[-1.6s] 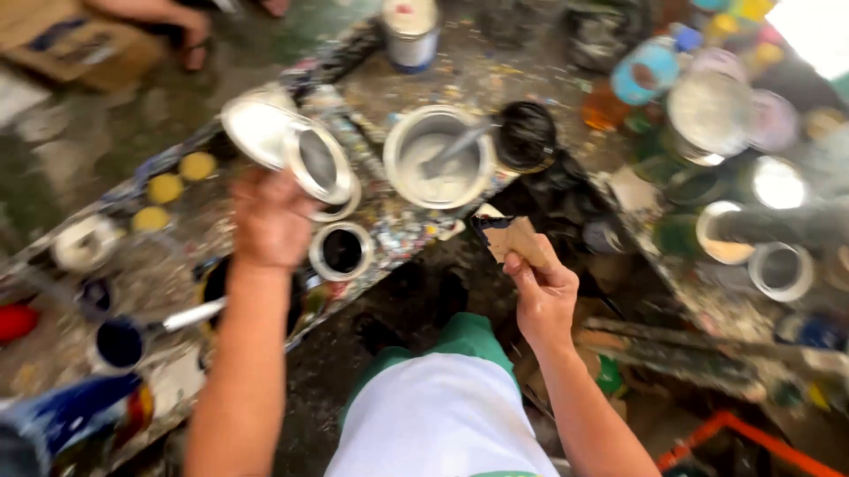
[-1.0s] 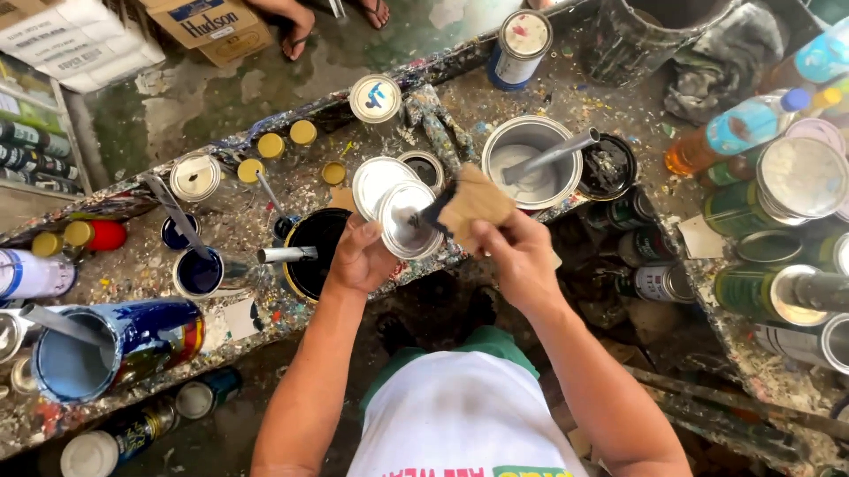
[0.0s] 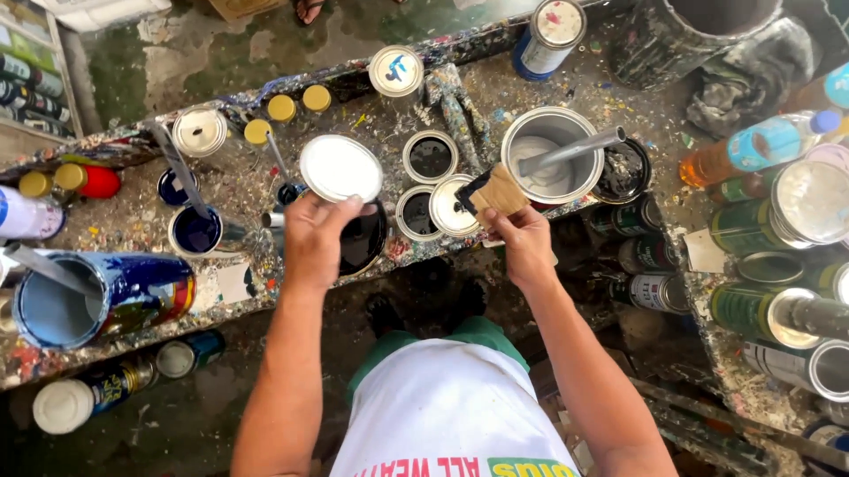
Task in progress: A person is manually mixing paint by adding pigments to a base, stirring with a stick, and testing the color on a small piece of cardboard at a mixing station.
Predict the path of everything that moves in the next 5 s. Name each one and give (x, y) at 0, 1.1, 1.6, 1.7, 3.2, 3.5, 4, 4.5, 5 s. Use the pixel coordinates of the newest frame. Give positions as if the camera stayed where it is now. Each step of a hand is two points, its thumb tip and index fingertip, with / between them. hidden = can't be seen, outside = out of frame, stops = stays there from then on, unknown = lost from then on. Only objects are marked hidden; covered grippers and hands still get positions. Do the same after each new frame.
torn cardboard piece with dark paint: (494, 193) (448, 164) (587, 222) (639, 222) hidden (568, 101) stops
small round metal can lid: (455, 205) (427, 213) stops
small round metal can lid: (341, 170) (400, 186) (413, 151) (419, 145) (418, 153) stops
paint-encrusted mallet: (455, 109) (455, 109) (455, 109) (455, 109) (460, 111) (476, 55) (482, 84) (446, 208) (430, 203)
large open can of black paint: (348, 238) (348, 238) (348, 238) (348, 238) (340, 222) (330, 220) (327, 233) stops
left hand: (358, 199)/(360, 184) (372, 187)/(374, 167) (385, 145)/(385, 130) (394, 137)/(396, 125) (406, 253)/(335, 259) (374, 244)/(308, 242) (409, 280)/(392, 264) (410, 226)/(398, 223) (415, 224)/(397, 220)
right hand: (483, 207)/(492, 210) (435, 183)/(444, 189) (582, 214)/(580, 196) (630, 222)/(640, 218) (441, 112)/(445, 107) (453, 70)/(450, 66) (481, 107)/(487, 38) (452, 240)/(454, 192) (449, 222)/(433, 178)

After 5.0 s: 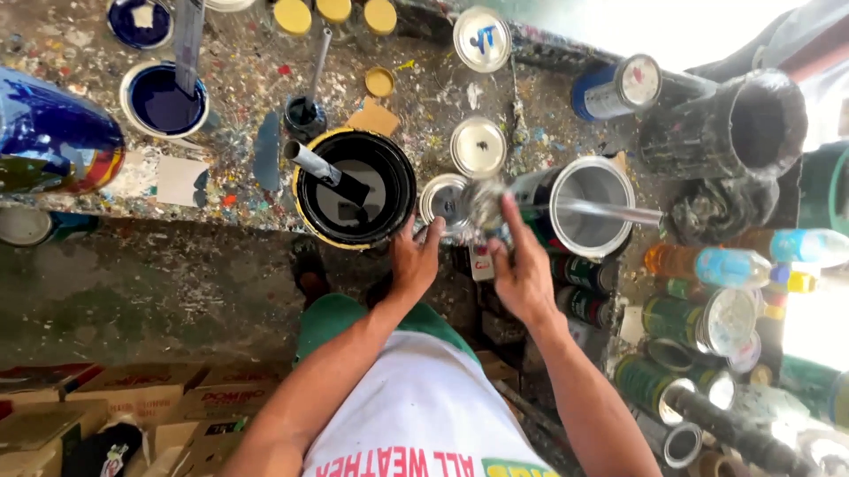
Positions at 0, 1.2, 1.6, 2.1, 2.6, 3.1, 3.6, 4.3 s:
paint-encrusted mallet: (488, 212) (485, 202) (461, 201) (523, 180) (523, 165) (510, 113) (476, 157) (534, 118)
left hand: (441, 215)/(417, 198) (435, 222)/(422, 194) (443, 217)/(431, 197) (462, 216)/(460, 185) (469, 210)/(471, 180) (471, 216)/(470, 177) (422, 292)/(418, 245) (224, 405)/(194, 417)
right hand: (495, 238)/(507, 191) (493, 233)/(506, 181) (471, 226)/(466, 179) (518, 210)/(550, 159) (509, 199)/(541, 153) (501, 137)/(525, 76) (484, 187)/(488, 129) (540, 96)/(550, 59)

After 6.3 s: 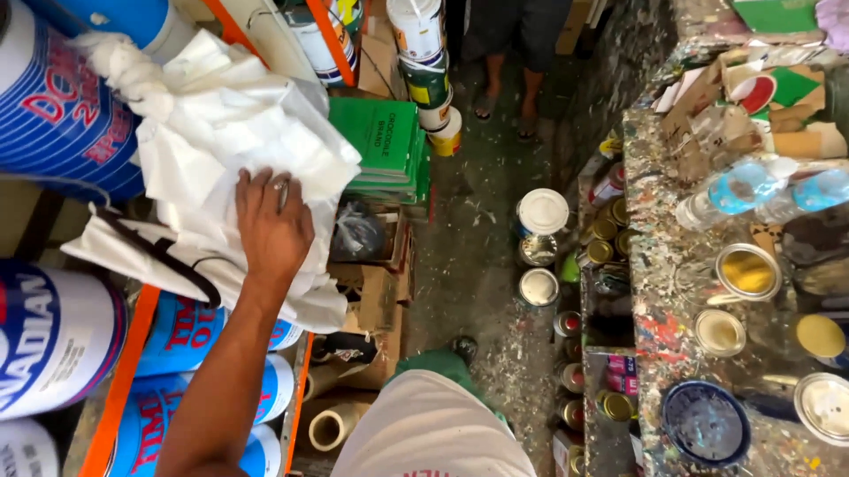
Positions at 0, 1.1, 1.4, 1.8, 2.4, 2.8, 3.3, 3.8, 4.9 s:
white plastic bag: (259, 166) (265, 181) (435, 317) (536, 379) (612, 412) (620, 442) outside outside outside
white plastic bag: hidden hidden (260, 180) (260, 180) (276, 181) (279, 181) (488, 412) outside outside
left hand: (295, 191)/(297, 183) (295, 190)/(298, 187) (460, 336)/(470, 335) (282, 182)/(274, 145) (287, 187)/(303, 179) (301, 169)/(299, 171) (524, 423)/(520, 432) outside outside

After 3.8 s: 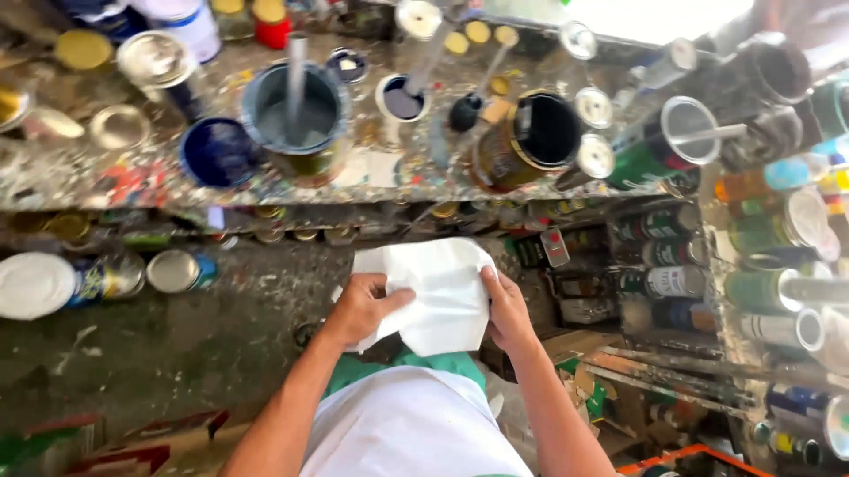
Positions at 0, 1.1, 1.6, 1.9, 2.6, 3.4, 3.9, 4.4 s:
small round metal can lid: (596, 156) (596, 156) (596, 156) (596, 156) (596, 156) (745, 139) (613, 183) (605, 154)
small metal paint can: (584, 166) (584, 166) (584, 166) (584, 166) (584, 166) (695, 128) (605, 187) (596, 164)
white plastic bag: (431, 291) (615, 214) (627, 235) (625, 238) (529, 253) (577, 176) (601, 178) (592, 169)
white plastic bag: (365, 311) (590, 242) (578, 245) (598, 242) (515, 295) (584, 222) (604, 216) (600, 223)
left hand: (409, 293)/(398, 302) (598, 239)/(585, 233) (558, 251)/(550, 228) (583, 256)/(572, 239) (521, 275)/(500, 267) (555, 194)/(544, 193) (562, 185)/(565, 196) (571, 191)/(565, 194)
right hand: (481, 266)/(468, 268) (605, 244)/(613, 246) (650, 218)/(645, 217) (629, 208)/(613, 213) (539, 205)/(524, 190) (712, 145)/(752, 132) (598, 199)/(619, 179) (602, 179)/(615, 150)

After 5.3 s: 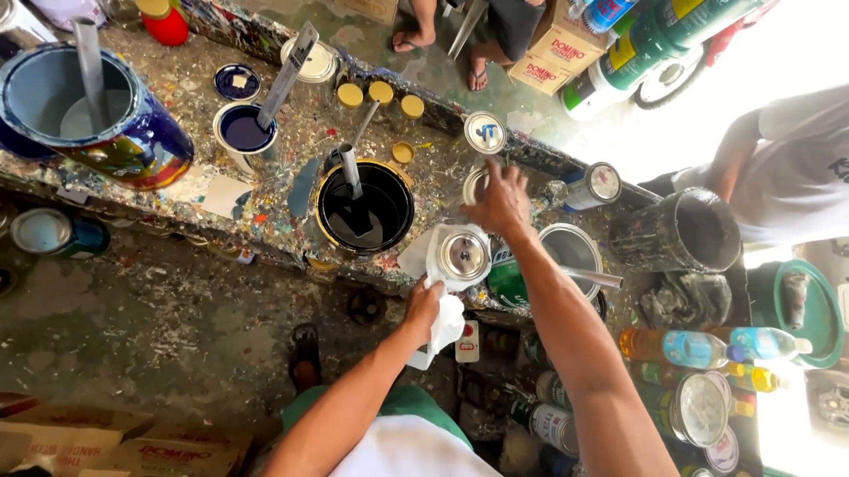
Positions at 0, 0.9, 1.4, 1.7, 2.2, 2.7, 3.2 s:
small round metal can lid: (464, 254) (422, 267) (485, 262) stops
small round metal can lid: (479, 188) (503, 234) stops
small metal paint can: (459, 260) (420, 271) (483, 267) stops
small metal paint can: (478, 196) (506, 240) stops
white plastic bag: (438, 254) (433, 254) (444, 251) (480, 239) (487, 226) stops
white plastic bag: (440, 326) (409, 321) (441, 329) (457, 317) (453, 314) (446, 361) (432, 324)
left hand: (446, 282)/(442, 274) (398, 269)/(402, 263) (439, 286)/(446, 267) (459, 279)/(472, 258) (449, 262)/(456, 254) (431, 331)/(426, 339) (367, 272)/(384, 277)
right hand: (460, 214)/(487, 162) (412, 292)/(422, 237) (480, 222)/(487, 222) (505, 174)/(501, 167) (485, 288)/(471, 276) (486, 331)/(478, 318) (476, 310)/(462, 333)

